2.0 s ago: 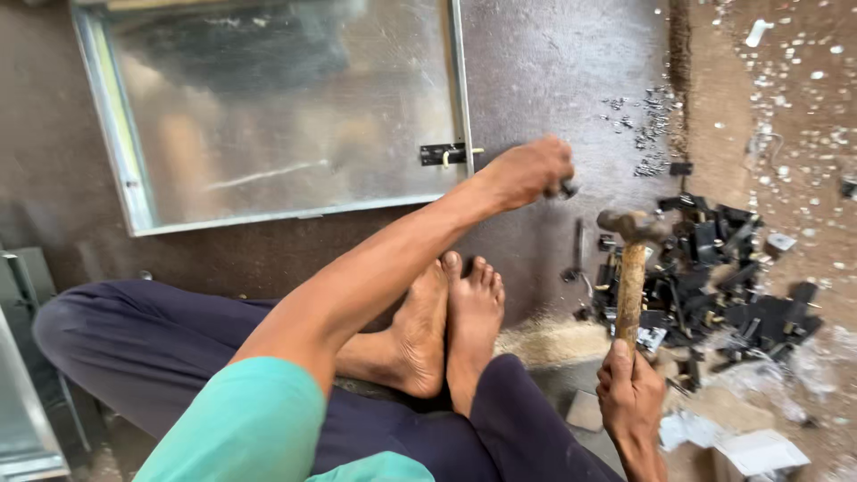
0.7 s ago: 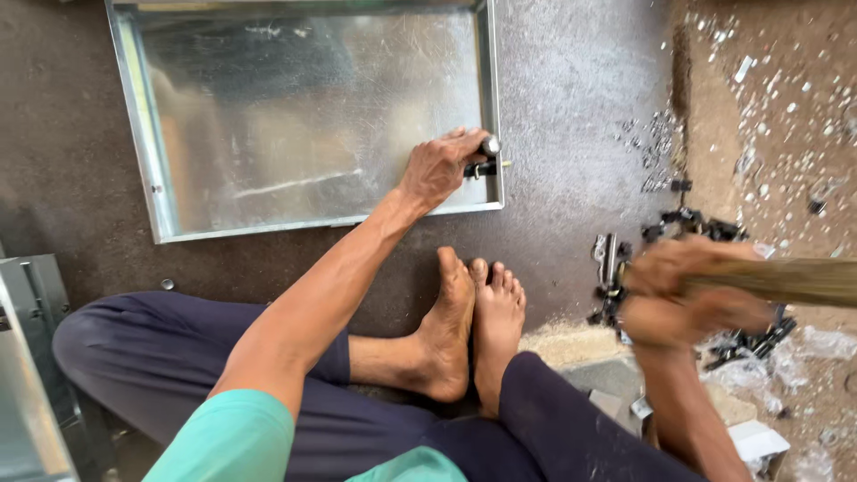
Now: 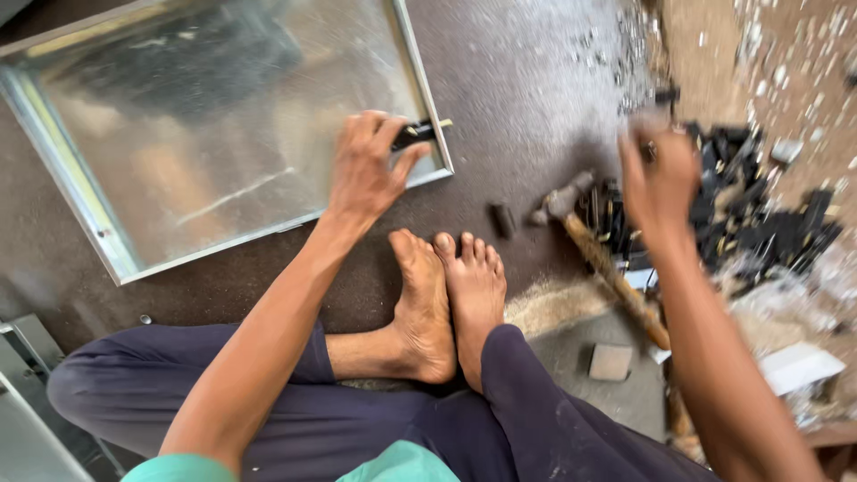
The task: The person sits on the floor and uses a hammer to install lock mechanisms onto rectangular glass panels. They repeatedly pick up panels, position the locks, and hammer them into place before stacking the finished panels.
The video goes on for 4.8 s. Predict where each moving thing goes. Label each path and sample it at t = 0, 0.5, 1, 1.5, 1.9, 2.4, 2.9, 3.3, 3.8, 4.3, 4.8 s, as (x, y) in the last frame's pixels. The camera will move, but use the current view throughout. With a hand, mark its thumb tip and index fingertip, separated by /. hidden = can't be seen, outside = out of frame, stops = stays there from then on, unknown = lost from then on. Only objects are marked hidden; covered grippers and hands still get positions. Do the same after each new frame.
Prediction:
rectangular shiny metal tray panel: (228, 118) (245, 113) (165, 129) (245, 130) (238, 142) (232, 137) (233, 132) (210, 120) (210, 120) (210, 120) (203, 105)
wooden-handled hammer: (599, 257) (599, 257) (599, 257) (583, 238) (479, 196) (474, 175) (452, 173) (455, 177) (486, 144) (533, 216) (539, 203)
left hand: (427, 157)/(406, 128) (407, 187)/(381, 151) (365, 105)/(323, 88) (389, 175)/(375, 161) (391, 177)/(380, 167) (392, 175)/(382, 165) (404, 176)/(385, 164) (392, 85)/(376, 78) (387, 85)/(372, 75) (399, 85)/(374, 62) (369, 170)/(347, 169)
right hand: (625, 140)/(634, 131) (634, 87)/(632, 88) (433, 113)/(423, 95) (601, 283)/(628, 275) (519, 251)/(515, 254) (503, 229)/(508, 255) (487, 223)/(494, 246) (488, 225)/(499, 254) (509, 220)/(509, 240) (543, 257)/(543, 261) (540, 239)/(556, 224)

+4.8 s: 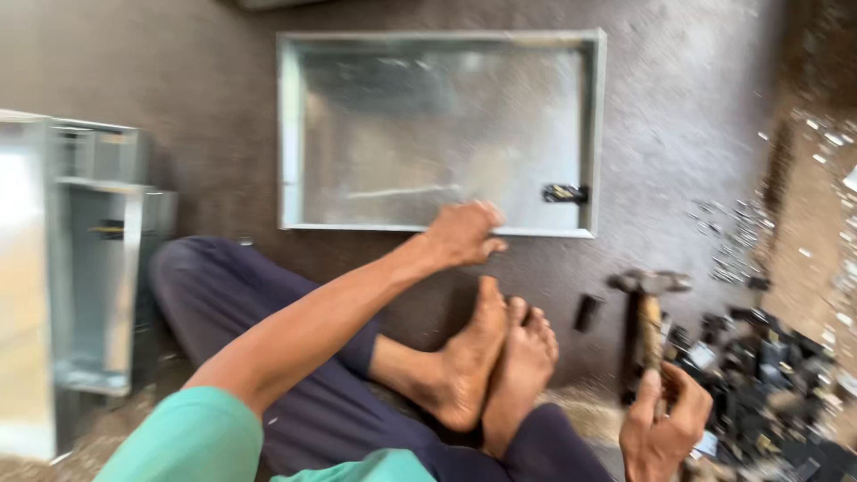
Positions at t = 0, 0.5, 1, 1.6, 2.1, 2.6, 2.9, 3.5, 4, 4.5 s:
rectangular shiny metal tray panel: (439, 134) (489, 101) (477, 179) (477, 179) (413, 155) (422, 150) (418, 153) (389, 150) stops
wooden-handled hammer: (651, 335) (667, 253) (665, 360) (665, 360) (681, 328) (628, 176) (629, 214) (621, 333) stops
left hand: (516, 235)/(495, 225) (53, 16)/(115, 33) (439, 277)/(430, 259) (475, 256)/(478, 240) (544, 95)/(523, 79) (545, 92)/(525, 86) (551, 92)/(543, 75) (648, 355)/(648, 347) (600, 253)/(607, 228) (485, 149)/(494, 125)
right hand: (638, 367)/(655, 360) (609, 240)/(626, 216) (715, 340)/(731, 331) (679, 353)/(699, 339) (686, 355)/(687, 348) (629, 186)/(615, 179) (638, 242)/(648, 225) (693, 370)/(740, 349) (678, 271)/(707, 255) (729, 214)/(728, 217)

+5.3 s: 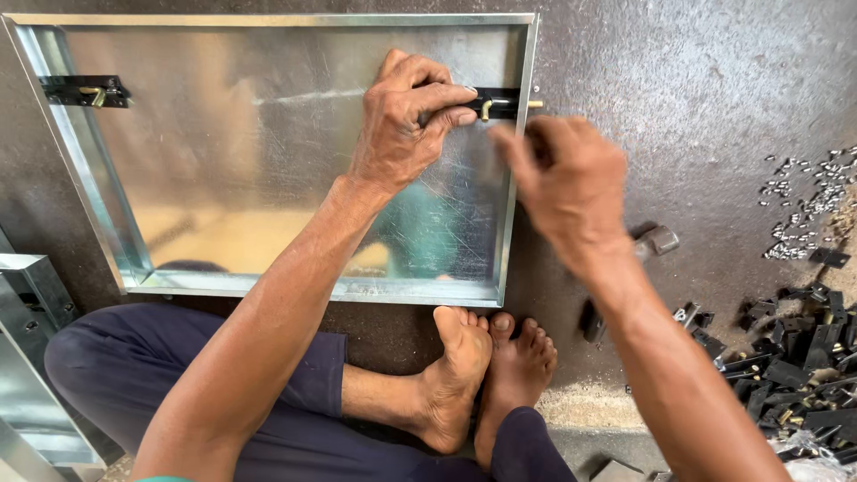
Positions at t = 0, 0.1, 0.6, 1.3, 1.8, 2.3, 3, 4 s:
wooden-handled hammer: (656, 288) (656, 288) (639, 242) (615, 176) (576, 132) outside (668, 237) (695, 196)
black latch with brass bolt: (493, 104) (493, 92) (520, 106) (506, 136) (483, 128) (577, 213) stops
left hand: (475, 114)/(474, 93) (473, 113)/(472, 90) (493, 109)/(494, 89) (506, 100)/(493, 95) (493, 97)/(480, 91) (690, 307)/(727, 315) (552, 37)/(565, 33) (569, 82)/(581, 60)
right hand: (518, 118)/(538, 116) (511, 124)/(532, 131) (576, 196)/(598, 179) (621, 264)/(625, 270) (592, 219)/(602, 241) outside/(814, 409) (668, 334)/(646, 342) (703, 300)/(674, 331)

